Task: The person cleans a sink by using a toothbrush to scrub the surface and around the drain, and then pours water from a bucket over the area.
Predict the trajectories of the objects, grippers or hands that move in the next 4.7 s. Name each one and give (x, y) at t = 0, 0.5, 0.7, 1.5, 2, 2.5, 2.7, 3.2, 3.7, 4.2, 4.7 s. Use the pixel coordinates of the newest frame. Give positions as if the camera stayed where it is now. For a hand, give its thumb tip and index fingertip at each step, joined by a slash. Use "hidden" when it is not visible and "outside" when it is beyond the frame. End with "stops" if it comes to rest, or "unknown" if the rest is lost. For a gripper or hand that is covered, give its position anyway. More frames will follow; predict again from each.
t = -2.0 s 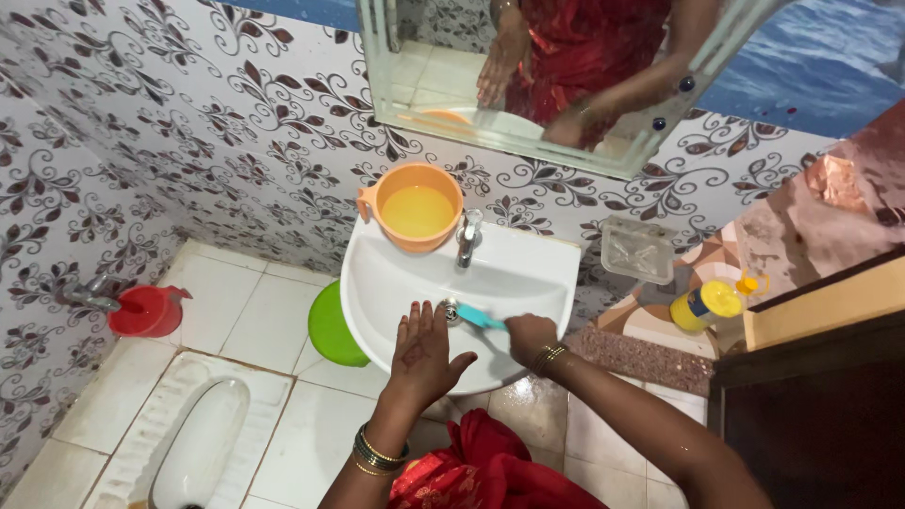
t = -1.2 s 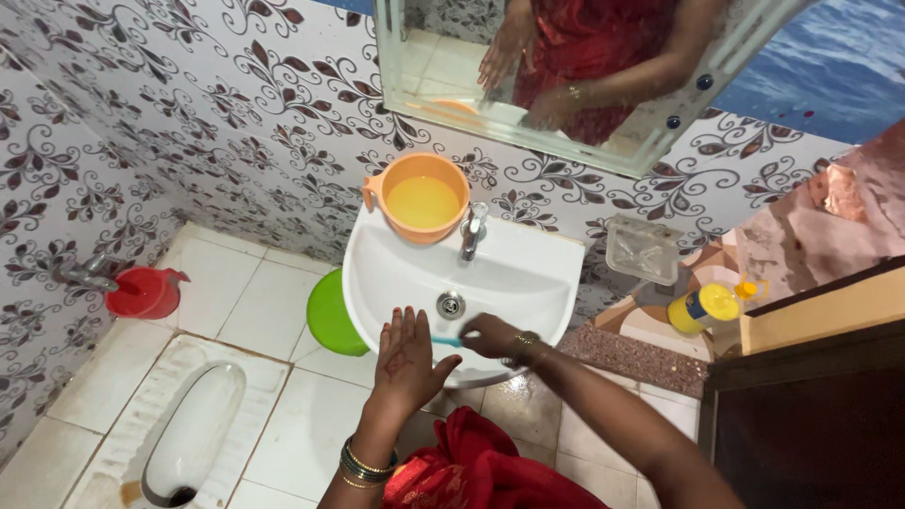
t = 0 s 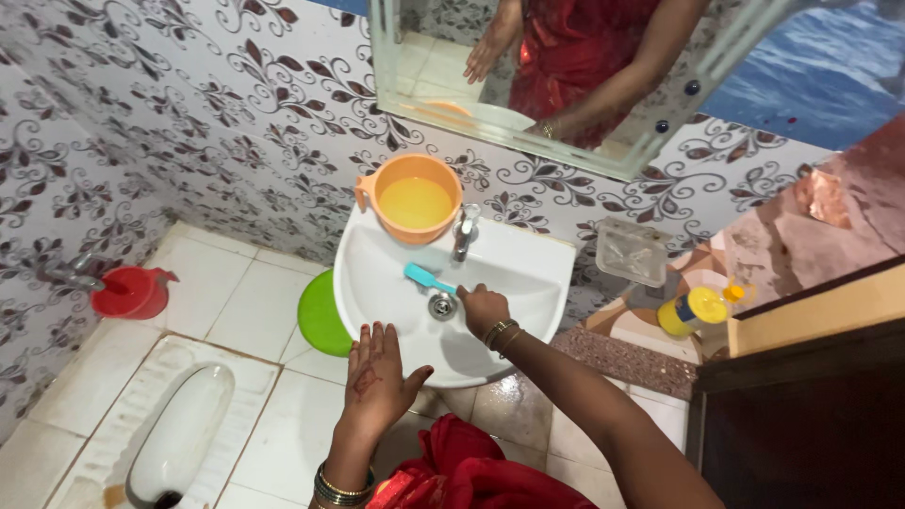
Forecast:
turquoise scrub brush: (440, 284) (515, 331) (449, 346) (528, 307) (434, 334) (518, 301) (484, 327) (492, 307) (450, 349) (405, 273) (391, 289)
left hand: (429, 370)/(387, 328) (445, 369)/(405, 324) (444, 370)/(404, 323) (450, 359)/(412, 312) (450, 341)/(417, 295) (453, 323)/(418, 279) (452, 323)/(418, 280) (447, 327)/(411, 285) (438, 339)/(402, 296) (419, 348)/(378, 305) (427, 347)/(387, 303)
right hand: (471, 305)/(462, 293) (545, 348)/(541, 346) (475, 355)/(474, 353) (552, 323)/(551, 321) (459, 353)/(456, 353) (537, 318)/(536, 317) (501, 339)/(498, 339) (515, 322)/(512, 318) (479, 361)/(475, 356) (433, 298)/(426, 284) (406, 306)/(404, 298)

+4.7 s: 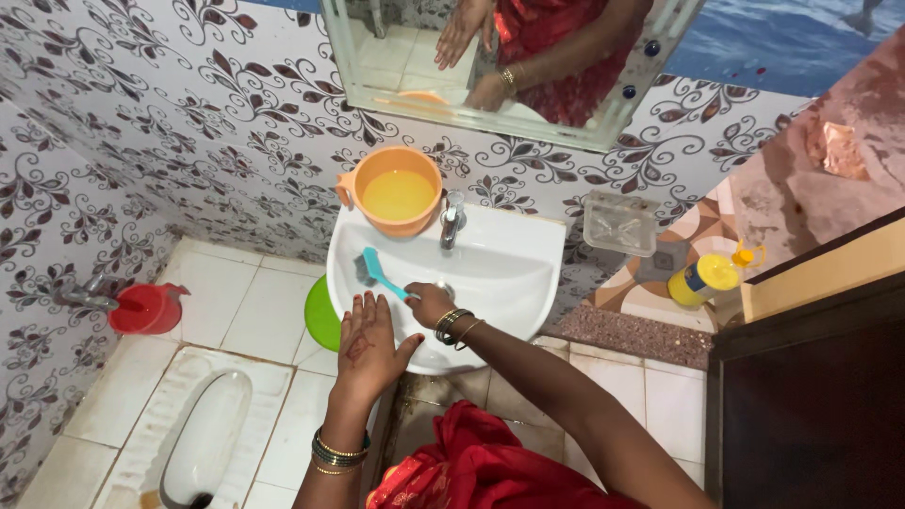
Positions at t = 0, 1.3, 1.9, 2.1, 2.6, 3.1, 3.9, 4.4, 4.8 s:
turquoise scrub brush: (387, 283) (510, 313) (430, 292) (475, 289) (471, 340) (474, 288) (484, 324) (501, 332) (489, 330)
left hand: (419, 336)/(377, 296) (440, 327)/(402, 283) (433, 336)/(394, 291) (435, 339)/(396, 295) (441, 341)/(405, 297) (440, 342)/(402, 298) (446, 335)/(410, 290) stops
right hand: (404, 298)/(401, 291) (531, 324)/(536, 326) (453, 319)/(450, 306) (495, 307)/(494, 303) (499, 353)/(502, 354) (495, 304)/(493, 303) (497, 349)/(508, 336) (519, 346)/(523, 342) (499, 360)/(511, 343)

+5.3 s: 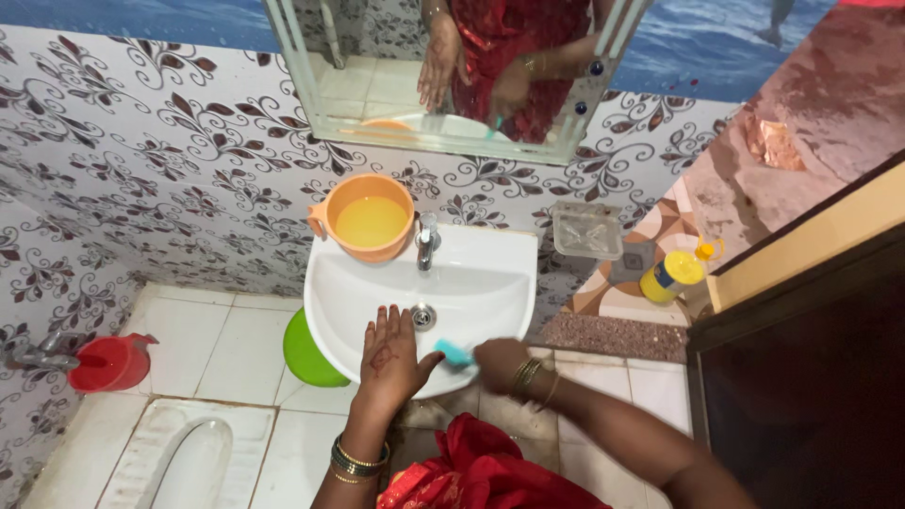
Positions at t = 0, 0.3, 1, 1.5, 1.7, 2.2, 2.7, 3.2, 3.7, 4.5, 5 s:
turquoise scrub brush: (464, 358) (480, 342) (483, 334) (486, 328) (448, 340) (516, 298) (520, 253) (511, 250) (518, 247) (526, 257) (463, 267)
left hand: (441, 355)/(404, 310) (434, 357)/(396, 312) (450, 361)/(409, 318) (445, 368)/(405, 322) (448, 369)/(407, 321) (452, 374)/(413, 321) (445, 376)/(404, 328) (447, 378)/(403, 331) (449, 378)/(408, 332) (450, 379)/(408, 332) (455, 380)/(416, 330)
right hand: (488, 372)/(488, 367) (495, 359)/(499, 349) (450, 368)/(451, 368) (508, 333)/(508, 332) (475, 356)/(470, 353) (549, 313)/(541, 304) (552, 277)/(542, 264) (545, 270)/(534, 259) (546, 267)/(535, 259) (555, 292)/(547, 273) (489, 310)/(486, 285)

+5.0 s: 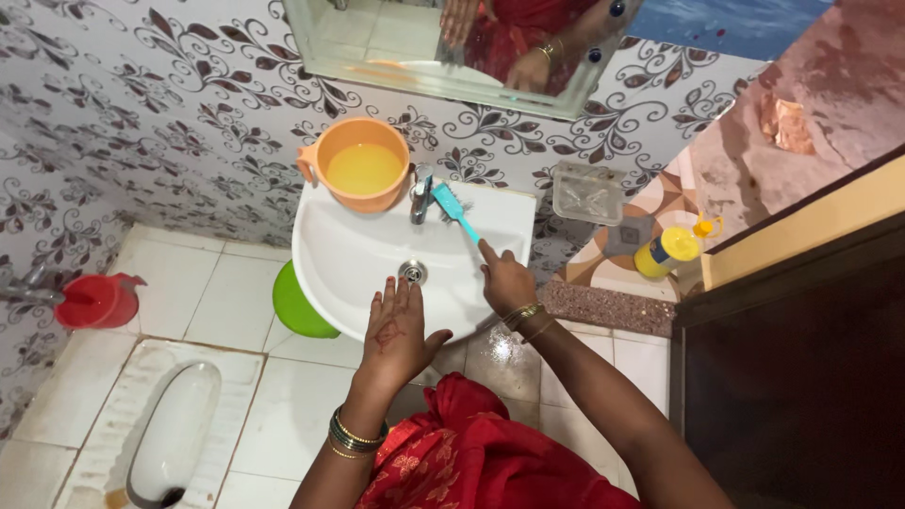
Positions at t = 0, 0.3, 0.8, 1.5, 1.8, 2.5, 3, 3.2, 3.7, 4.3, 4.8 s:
turquoise scrub brush: (464, 222) (541, 246) (516, 247) (433, 255) (511, 255) (451, 317) (377, 286) (372, 253) (488, 265) (435, 276) (411, 289)
left hand: (448, 335)/(412, 282) (452, 331)/(415, 279) (458, 331)/(423, 280) (429, 347)/(387, 304) (432, 346)/(388, 302) (427, 342)/(384, 297) (397, 347)/(349, 308) (397, 345)/(350, 305) (417, 348)/(375, 303) stops
right hand: (487, 268)/(486, 243) (554, 298)/(558, 274) (546, 262)/(535, 253) (467, 263)/(458, 258) (539, 258)/(536, 258) (473, 321)/(477, 315) (409, 296)/(402, 286) (397, 275)/(391, 259) (513, 280)/(511, 276) (457, 290)/(451, 288) (438, 309)/(430, 299)

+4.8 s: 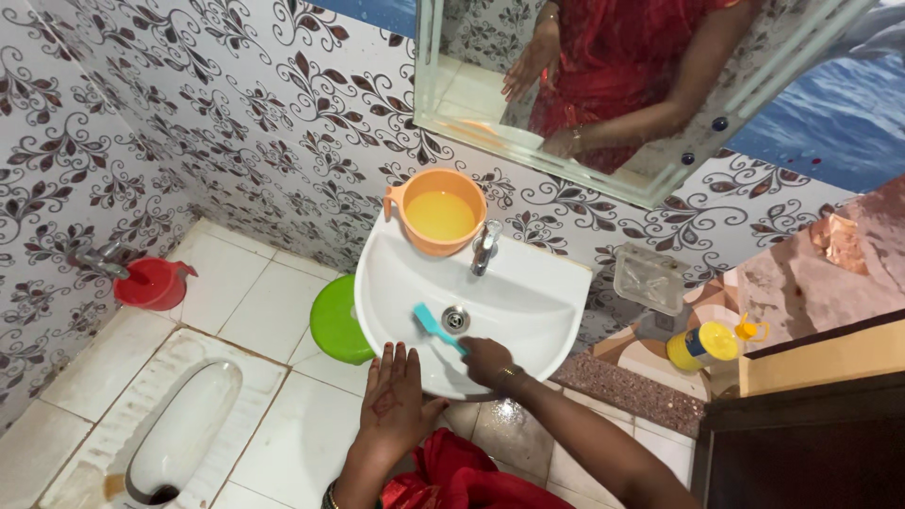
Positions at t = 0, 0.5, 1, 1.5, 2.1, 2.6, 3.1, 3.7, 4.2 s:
turquoise scrub brush: (443, 334) (437, 289) (531, 322) (447, 289) (478, 336) (405, 303) (526, 337) (496, 374) (438, 366)
left hand: (445, 402)/(410, 349) (452, 406)/(419, 352) (448, 410)/(415, 353) (446, 412)/(411, 359) (450, 413)/(415, 359) (432, 414)/(394, 364) (438, 410)/(401, 359) (448, 411)/(415, 353) (450, 414)/(416, 359)
right hand: (466, 359)/(459, 347) (470, 311)/(457, 298) (551, 321)/(546, 317) (466, 304)/(464, 300) (500, 353)/(497, 348) (422, 320)/(420, 319) (527, 375)/(535, 358) (523, 389)/(523, 391) (445, 400)/(457, 393)

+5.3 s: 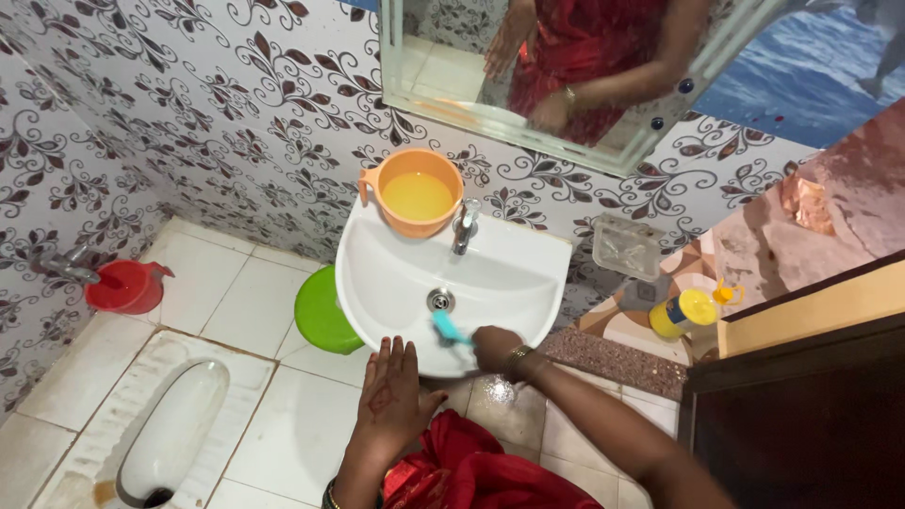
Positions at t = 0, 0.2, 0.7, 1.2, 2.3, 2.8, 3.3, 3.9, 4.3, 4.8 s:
turquoise scrub brush: (457, 335) (522, 299) (453, 289) (468, 340) (528, 295) (530, 248) (571, 264) (494, 236) (556, 279) (513, 257)
left hand: (444, 395)/(407, 342) (440, 396)/(399, 347) (437, 396)/(400, 347) (435, 391)/(400, 342) (452, 377)/(419, 325) (437, 374)/(403, 325) (443, 373)/(411, 324) (451, 379)/(420, 330) (446, 382)/(411, 334) (451, 393)/(417, 342)
right hand: (476, 356)/(480, 354) (542, 312)/(542, 311) (474, 308)/(469, 306) (489, 344)/(494, 348) (552, 329)/(550, 309) (553, 280)/(550, 263) (590, 303)/(591, 284) (510, 268)/(509, 250) (574, 321)/(576, 299) (527, 297)/(531, 276)

